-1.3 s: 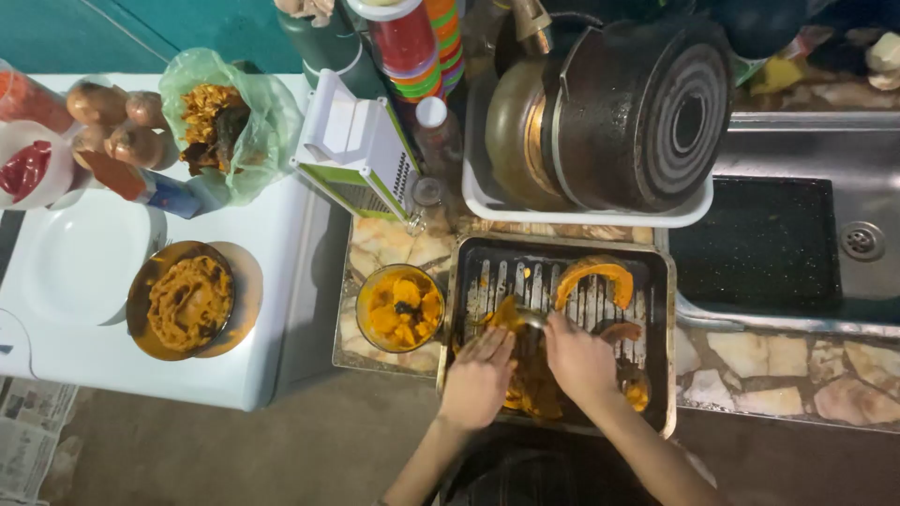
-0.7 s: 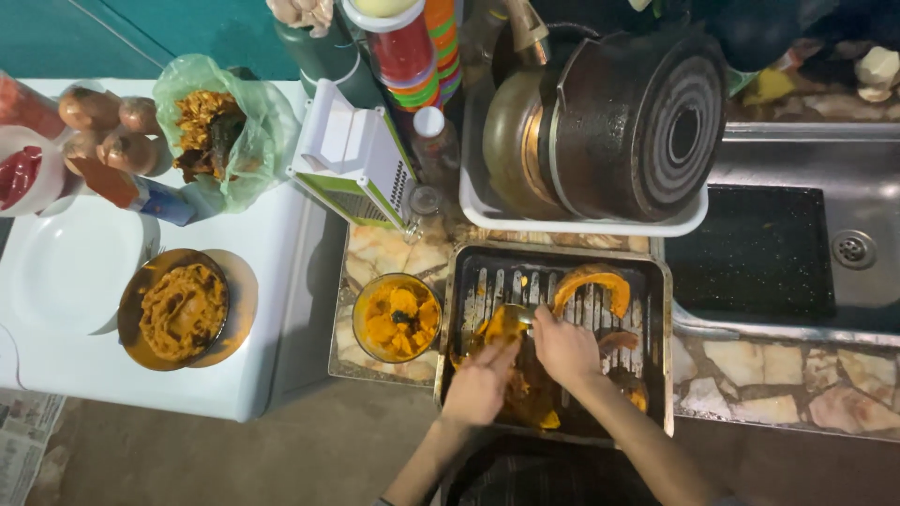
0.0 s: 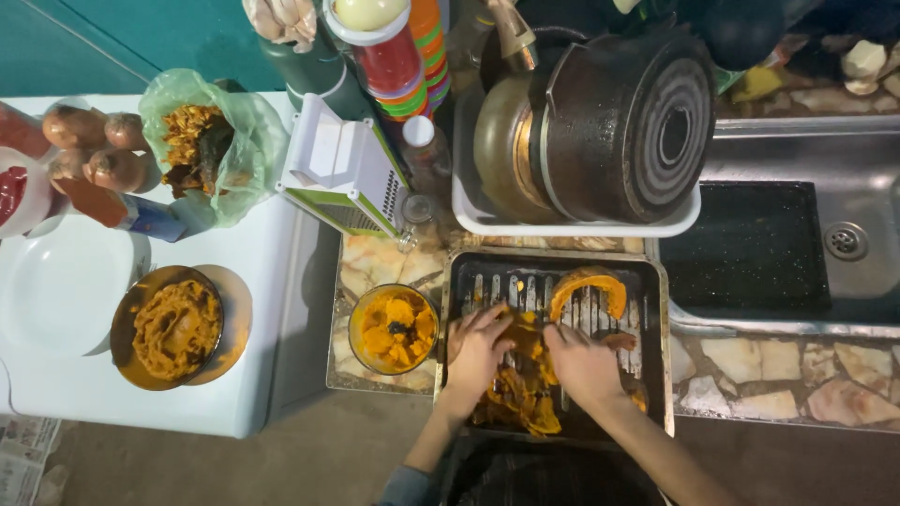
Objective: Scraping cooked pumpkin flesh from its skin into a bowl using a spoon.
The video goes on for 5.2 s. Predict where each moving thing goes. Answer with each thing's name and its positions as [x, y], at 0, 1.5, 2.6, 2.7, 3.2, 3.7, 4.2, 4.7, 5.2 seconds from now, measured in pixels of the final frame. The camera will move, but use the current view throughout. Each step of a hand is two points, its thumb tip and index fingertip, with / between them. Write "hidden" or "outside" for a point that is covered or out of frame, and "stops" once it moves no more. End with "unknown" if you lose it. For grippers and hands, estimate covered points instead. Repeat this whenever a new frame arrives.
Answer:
metal spoon: [537, 330] [545, 371] [541, 356] [538, 336] [543, 342] [551, 354] [544, 358] [529, 351] [531, 345]
left hand: [512, 345]/[510, 316] [511, 349]/[514, 310] [529, 357]/[521, 313] [527, 358]/[523, 314] [532, 363]/[522, 312] [531, 365]/[523, 310] [497, 342]/[520, 311] [501, 328]/[515, 314] [504, 328]/[498, 327]
right hand: [563, 338]/[557, 337] [574, 381]/[562, 374] [567, 371]/[552, 352] [566, 351]/[555, 339] [575, 356]/[558, 339] [582, 370]/[563, 354] [570, 371]/[560, 355] [557, 363]/[544, 354] [550, 377]/[532, 364]

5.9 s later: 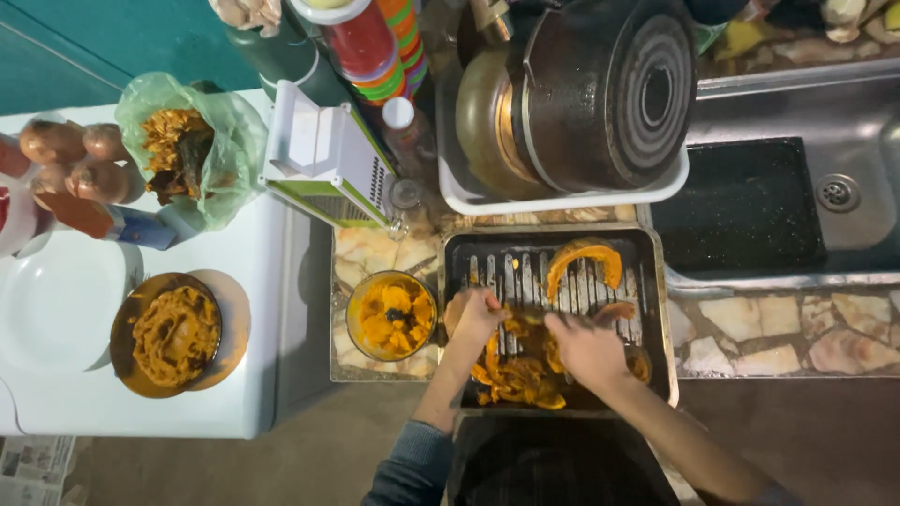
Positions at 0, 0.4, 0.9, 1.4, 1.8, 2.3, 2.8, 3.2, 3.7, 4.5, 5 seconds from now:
metal spoon: [534, 319] [539, 324] [548, 346] [556, 327] [553, 326] [557, 322] [462, 310] [441, 314] [585, 318] [603, 362] [571, 329]
flat piece of pumpkin skin with flesh: [523, 329] [523, 331] [525, 333] [553, 357] [553, 357] [553, 357] [553, 357] [553, 357] [553, 357] [545, 352] [510, 319]
left hand: [509, 315]/[495, 312] [502, 315]/[494, 313] [501, 311]/[496, 309] [532, 340]/[520, 295] [525, 337]/[521, 298] [496, 329]/[489, 318] [448, 363]/[452, 319] [411, 354]/[400, 313] [459, 350]/[452, 313] [539, 345]/[551, 337] [511, 314]/[513, 292]
right hand: [566, 329]/[558, 330] [571, 332]/[559, 333] [573, 361]/[566, 352] [561, 330]/[566, 341] [559, 330]/[562, 342] [565, 322]/[568, 338] [479, 317]/[479, 325] [453, 307]/[459, 318] [603, 330]/[603, 329] [619, 371]/[620, 375] [586, 341]/[590, 345]

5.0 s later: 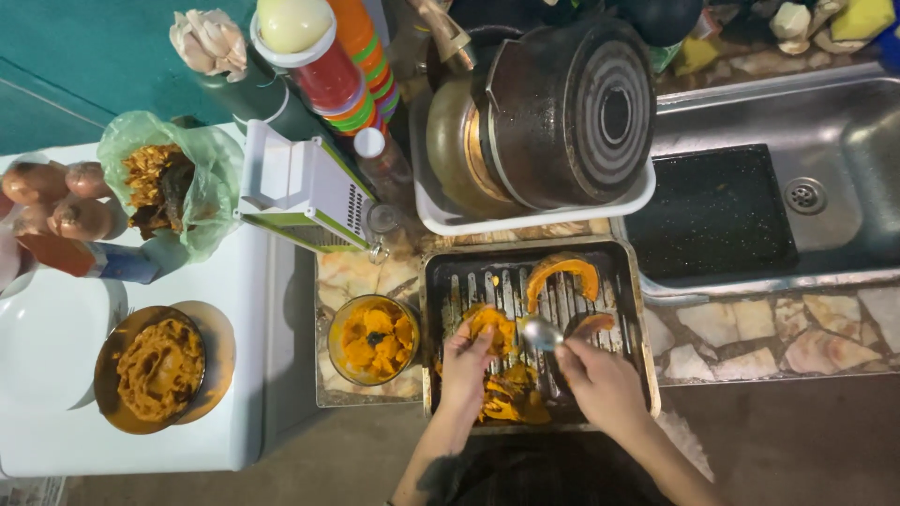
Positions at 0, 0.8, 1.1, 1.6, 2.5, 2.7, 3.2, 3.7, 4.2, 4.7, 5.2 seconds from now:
metal spoon: [550, 339] [528, 349] [531, 338] [534, 334] [523, 319] [539, 313] [475, 344] [404, 342] [411, 346] [496, 317] [501, 367]
flat piece of pumpkin skin with flesh: [491, 332] [500, 351] [509, 348] [507, 350] [497, 344] [492, 355] [462, 374] hidden hidden hidden hidden
left hand: [490, 328]/[492, 306] [481, 336]/[503, 326] [487, 342]/[505, 328] [504, 355]/[510, 324] [491, 341]/[492, 334] [493, 348]/[484, 325] [465, 384]/[437, 334] [384, 389]/[366, 337] [380, 378]/[364, 339] [402, 366]/[381, 336] [375, 359]/[395, 330]
right hand: [564, 349]/[569, 353] [537, 349]/[550, 354] [536, 348]/[555, 357] [540, 342]/[558, 349] [532, 329]/[548, 340] [547, 327]/[556, 335] [482, 339]/[508, 357] [416, 350]/[438, 367] [425, 348]/[438, 363] [508, 324]/[527, 344] [510, 377]/[515, 378]

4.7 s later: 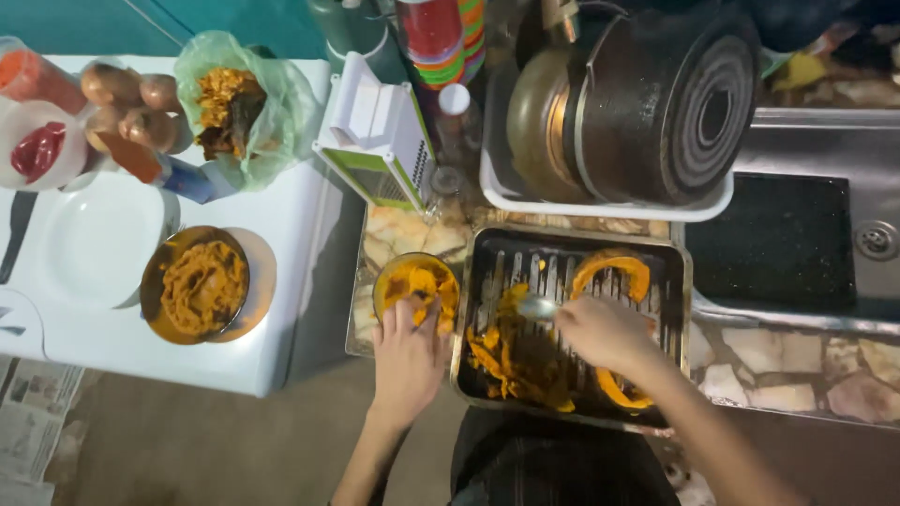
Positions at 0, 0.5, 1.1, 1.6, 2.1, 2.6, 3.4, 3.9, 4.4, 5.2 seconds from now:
metal spoon: [546, 309] [534, 360] [532, 330] [546, 371] [578, 363] [565, 355] [681, 392] [657, 368] [623, 365] [646, 338]
long curved pumpkin slice: [619, 396] [619, 396] [619, 396] [619, 396] [619, 396] [619, 396] [646, 395] [614, 381] [599, 362] [623, 340]
pile of pumpkin skin scraps: [517, 374] [517, 374] [517, 374] [517, 374] [532, 356] [514, 373] [518, 360] stops
left hand: [449, 338]/[432, 305] [423, 326]/[448, 302] [449, 338]/[443, 309] [453, 326]/[436, 328] [499, 335]/[507, 307] [533, 329]/[538, 324] [605, 383]/[624, 348] [570, 365]/[584, 352] [563, 371]/[566, 338] [600, 368]/[586, 344]
right hand: [557, 318]/[572, 341] [543, 371]/[546, 373] [556, 335]/[558, 334] [555, 389]/[562, 390] [598, 384]/[601, 386] [573, 379]/[573, 366] [693, 414]/[690, 410] [665, 387]/[659, 383] [622, 385]/[623, 382] [633, 336]/[631, 328]

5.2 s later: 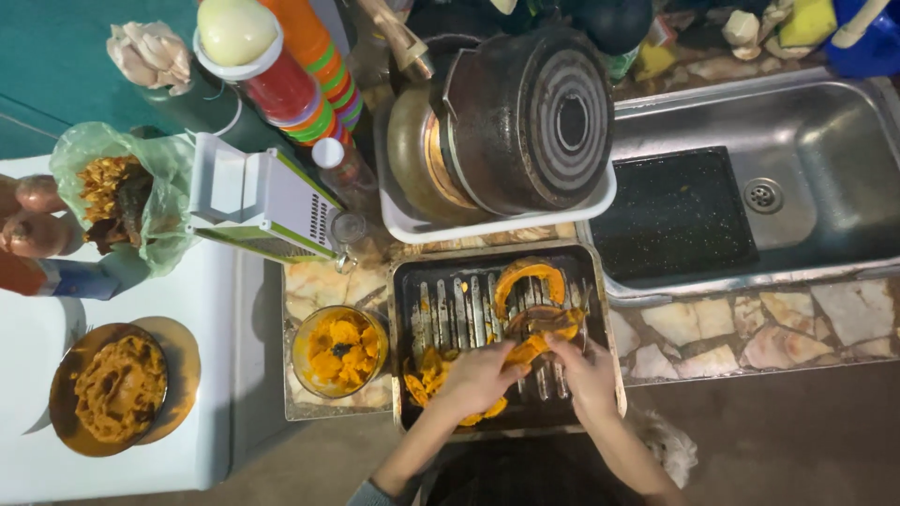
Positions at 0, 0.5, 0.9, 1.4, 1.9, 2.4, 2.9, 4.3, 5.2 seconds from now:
metal spoon: [565, 335] [592, 340] [557, 309] [511, 313] [500, 313] [483, 328] [477, 313] [468, 341] [450, 373]
long curved pumpkin slice: [532, 347] [494, 346] [475, 356] [485, 362] [476, 365] [463, 366] [449, 345] [433, 344] [412, 350]
left hand: [527, 376]/[513, 354] [511, 344]/[512, 336] [453, 327]/[465, 313] [469, 333]/[480, 314] [468, 334]/[477, 314] [458, 330]/[474, 308] [450, 340]/[451, 311] [442, 345]/[434, 309] [383, 355]/[425, 327]
right hand: [552, 337]/[551, 328] [578, 335]/[573, 329] [564, 332]/[576, 313] [528, 332]/[532, 326] [521, 332]/[519, 310] [498, 350]/[498, 332] [493, 333]/[494, 313] [476, 351]/[480, 347] [460, 392]/[464, 391]

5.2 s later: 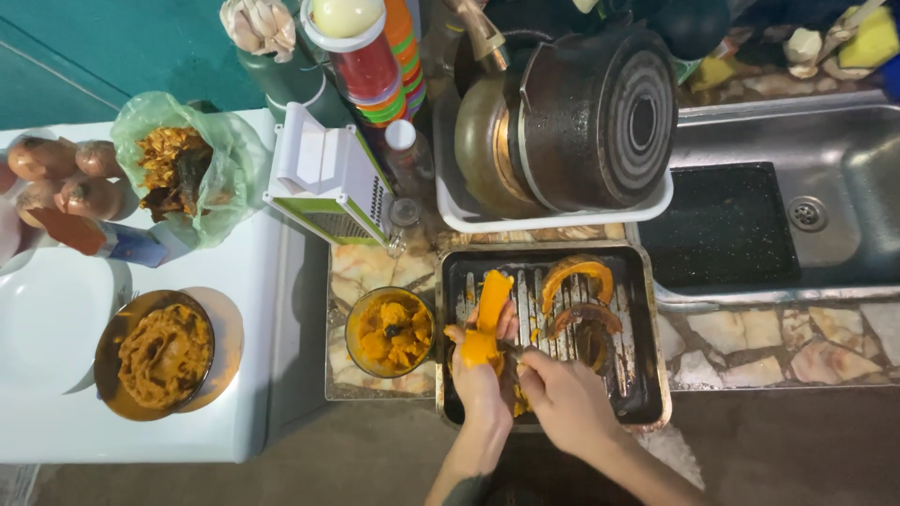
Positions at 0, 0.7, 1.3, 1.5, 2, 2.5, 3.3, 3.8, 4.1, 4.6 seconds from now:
metal spoon: [512, 353] [528, 373] [527, 352] [491, 341] [490, 320] [464, 320] [434, 308] [438, 315] [437, 302] [484, 263]
long curved pumpkin slice: [488, 323] [474, 328] [472, 335] [463, 323] hidden hidden hidden hidden hidden [477, 317]
left hand: [447, 329]/[485, 307] [466, 318]/[467, 299] [481, 373]/[456, 327] [477, 366]/[450, 320] [465, 358]/[458, 313] [371, 345]/[342, 306] [452, 380]/[441, 324] [437, 369]/[434, 324] [431, 372]/[408, 327] [433, 330]/[408, 324]
right hand: [523, 372]/[525, 372] [531, 389]/[537, 407] [534, 357]/[532, 347] [502, 347]/[511, 351] [500, 330]/[510, 339] [474, 329]/[490, 336] [449, 313]/[462, 314] [462, 311]/[465, 313] [461, 295]/[468, 300] [504, 269]/[508, 284]

